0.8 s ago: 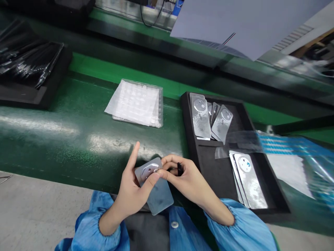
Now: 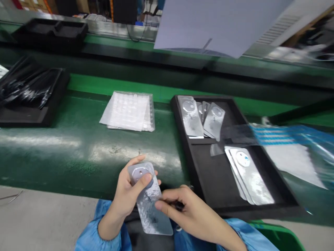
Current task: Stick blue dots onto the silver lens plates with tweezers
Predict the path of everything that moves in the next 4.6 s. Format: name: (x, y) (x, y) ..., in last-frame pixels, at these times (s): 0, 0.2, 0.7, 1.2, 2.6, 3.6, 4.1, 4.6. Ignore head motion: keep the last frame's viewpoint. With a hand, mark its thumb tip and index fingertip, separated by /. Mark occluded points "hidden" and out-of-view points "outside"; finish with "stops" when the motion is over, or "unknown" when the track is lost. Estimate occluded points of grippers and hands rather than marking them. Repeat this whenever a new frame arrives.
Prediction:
silver phone back plate: (149, 199) (147, 197) (238, 131) (214, 117) stops
silver phone back plate: (252, 176) (252, 176) (252, 176) (249, 171) (155, 201) (155, 206) (156, 206) (156, 202)
black tweezers: (176, 205) (185, 215) (303, 159) (283, 177) (177, 202) (176, 205) (178, 207) (214, 202)
left hand: (152, 173)/(142, 157) (151, 169)/(138, 156) (154, 168)/(143, 154) (157, 169)/(146, 157) (163, 183)/(166, 172) (153, 178)/(158, 162) (152, 175)/(158, 162) (160, 177)/(161, 162)
right hand: (152, 205)/(173, 217) (161, 210)/(180, 224) (253, 138)/(257, 161) (252, 172)/(275, 183) (175, 184)/(157, 180) (172, 187)/(158, 184) (166, 190)/(159, 189) (226, 183)/(183, 176)

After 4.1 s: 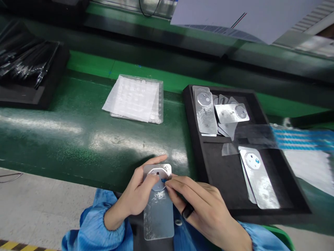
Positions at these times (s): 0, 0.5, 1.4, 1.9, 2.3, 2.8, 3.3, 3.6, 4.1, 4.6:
silver phone back plate: (158, 202) (159, 198) (157, 196) stops
black tweezers: (186, 209) (239, 214) (191, 206) (190, 205) (190, 206) (189, 205) (193, 206) (192, 209) (192, 209) (191, 206)
left hand: (157, 171)/(165, 157) (167, 174)/(168, 157) (156, 164)/(166, 159) stops
right hand: (173, 188)/(165, 187) (262, 195)/(197, 178) (169, 189)/(170, 184) (168, 191)/(169, 181) (170, 191)/(170, 181) (171, 194)/(169, 179) (174, 191)/(172, 180) (175, 197)/(171, 186) (172, 196)/(168, 185) (172, 191)/(170, 180)

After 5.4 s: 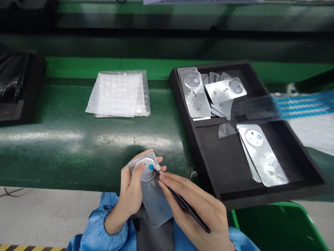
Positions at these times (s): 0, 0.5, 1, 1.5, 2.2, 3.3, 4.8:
black tweezers: (183, 202) (178, 188) (166, 187) (166, 188) (170, 188) (169, 189) (319, 201)
right hand: (164, 190)/(158, 179) (164, 173)/(155, 166) (163, 170)/(152, 169) (164, 171)/(151, 170) (162, 172)/(154, 172) (160, 172)/(155, 172) (268, 174)/(261, 169)

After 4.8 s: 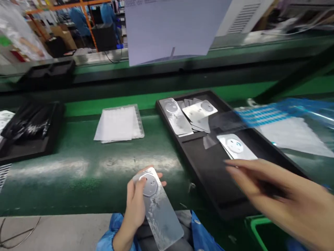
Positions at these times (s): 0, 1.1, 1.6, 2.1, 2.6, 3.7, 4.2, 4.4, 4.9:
silver phone back plate: (159, 208) (159, 180) (165, 202) (163, 204) (164, 203) (165, 199) (165, 199) (164, 198) (162, 198)
black tweezers: (269, 188) (128, 109) (161, 157) (162, 162) (165, 163) (163, 169) (162, 169) (162, 168) (160, 165)
white paper sheet: (115, 124) (111, 128) stops
left hand: (144, 174)/(150, 168) (145, 171)/(142, 160) (150, 174)/(148, 164) (154, 176)/(155, 170) (155, 177)/(155, 172) (155, 184)/(152, 170) (154, 182)/(152, 170) (154, 181)/(149, 167) (148, 174)/(128, 157)
right hand: (235, 173)/(231, 170) (118, 113)/(121, 118) (140, 169)/(158, 174) (143, 176)/(160, 180) (144, 177)/(160, 181) (143, 176)/(156, 183) (142, 176)/(156, 183) (144, 175)/(157, 184) (141, 173)/(158, 173)

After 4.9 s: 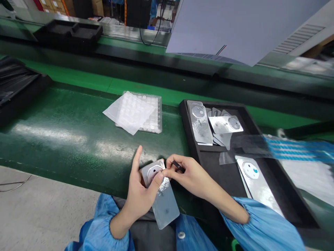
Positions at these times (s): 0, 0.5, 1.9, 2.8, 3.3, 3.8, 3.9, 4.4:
silver phone back plate: (161, 195) (154, 197) (230, 122) stops
silver phone back plate: (258, 185) (258, 185) (312, 212) (157, 197) (156, 199) (157, 199) (157, 199) (158, 195)
black tweezers: (177, 166) (183, 206) outside (228, 211) (216, 204) (218, 214) (206, 209) (176, 201)
left hand: (162, 171)/(139, 147) (160, 168)/(135, 149) (167, 170)/(156, 156) (163, 170)/(156, 162) (165, 178)/(157, 166) (165, 179)/(161, 168) (166, 180)/(162, 169) (167, 184)/(168, 172)
right hand: (156, 168)/(169, 172) (165, 210)/(176, 215) (318, 199)/(317, 213) (241, 191)/(194, 196) (192, 193)/(185, 181) (191, 193)/(176, 191) (185, 192)/(172, 186) (185, 192)/(166, 182)

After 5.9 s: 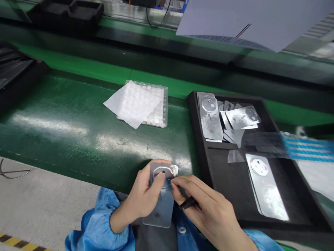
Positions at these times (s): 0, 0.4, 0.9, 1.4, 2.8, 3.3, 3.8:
black tweezers: (188, 203) (189, 209) (192, 212) (192, 210) outside outside hidden
right hand: (175, 187)/(170, 185) (176, 189)/(170, 186) (177, 189)/(171, 186) (177, 189)/(171, 187) outside outside outside

